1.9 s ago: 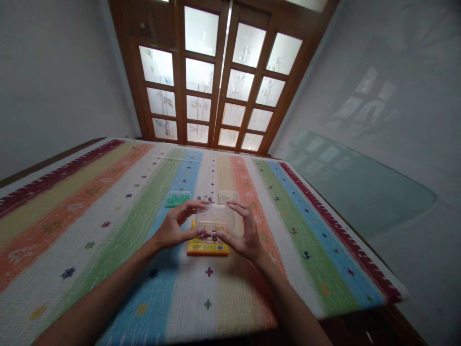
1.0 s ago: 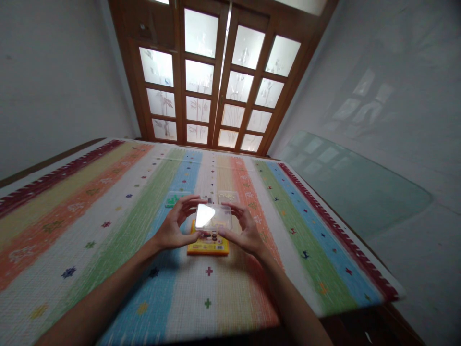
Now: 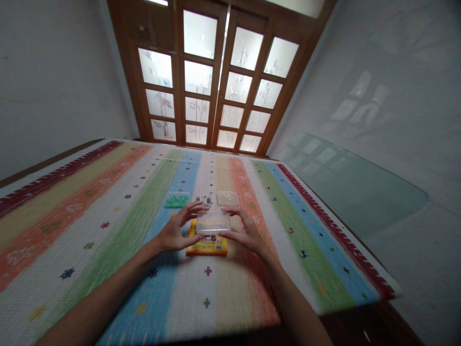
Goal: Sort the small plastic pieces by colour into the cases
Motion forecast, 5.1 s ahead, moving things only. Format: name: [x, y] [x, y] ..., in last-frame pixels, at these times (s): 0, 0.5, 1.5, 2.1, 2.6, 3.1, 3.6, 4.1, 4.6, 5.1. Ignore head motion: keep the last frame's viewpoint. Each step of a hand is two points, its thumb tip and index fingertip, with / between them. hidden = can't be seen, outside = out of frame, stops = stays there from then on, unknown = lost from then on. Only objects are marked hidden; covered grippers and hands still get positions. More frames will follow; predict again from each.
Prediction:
clear plastic case: [213, 223] [214, 226] [247, 199] [253, 201] [252, 202] [251, 202] [251, 202] [251, 202] [251, 202] [241, 208]
clear case of green pieces: [177, 200] [177, 200] [177, 200] [177, 200] [177, 200] [177, 200] [177, 200] [177, 200] [197, 206] [206, 230]
left hand: [203, 237]/[203, 203] [204, 239]/[204, 206] [203, 260]/[211, 231] [201, 259]/[209, 227] [201, 257]/[209, 226] [202, 253]/[208, 224] [178, 209]/[178, 190] [175, 208]/[172, 196] [191, 215]/[187, 195] [199, 242]/[200, 219]
right hand: [220, 234]/[224, 212] [222, 236]/[226, 218] [250, 204]/[252, 194] [254, 208]/[253, 196] [235, 225]/[235, 198] [217, 256]/[209, 218] [216, 254]/[213, 214] [217, 249]/[215, 213] [248, 206]/[244, 196] unknown

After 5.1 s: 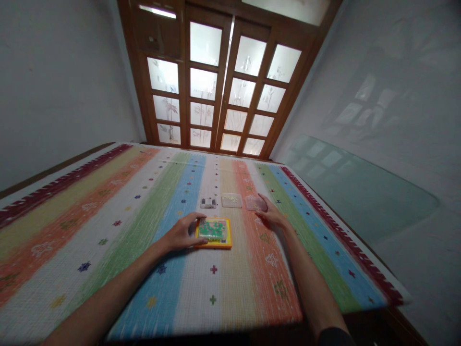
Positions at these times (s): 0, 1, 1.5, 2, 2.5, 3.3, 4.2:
clear plastic case: [247, 208] [213, 225] [212, 230] stops
clear case of cream pieces: [231, 200] [231, 200] [231, 200] [232, 200] [215, 223] stops
small clear case of dark pieces: [208, 203] [208, 203] [208, 203] [208, 203] [208, 203] [210, 202] [222, 201]

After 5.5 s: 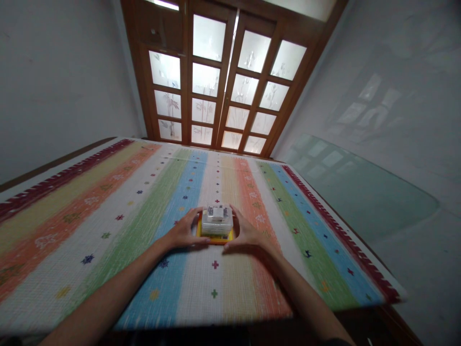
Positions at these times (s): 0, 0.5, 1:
left hand: [209, 241]/[208, 211] [208, 242]/[206, 207] [206, 231]/[200, 199]

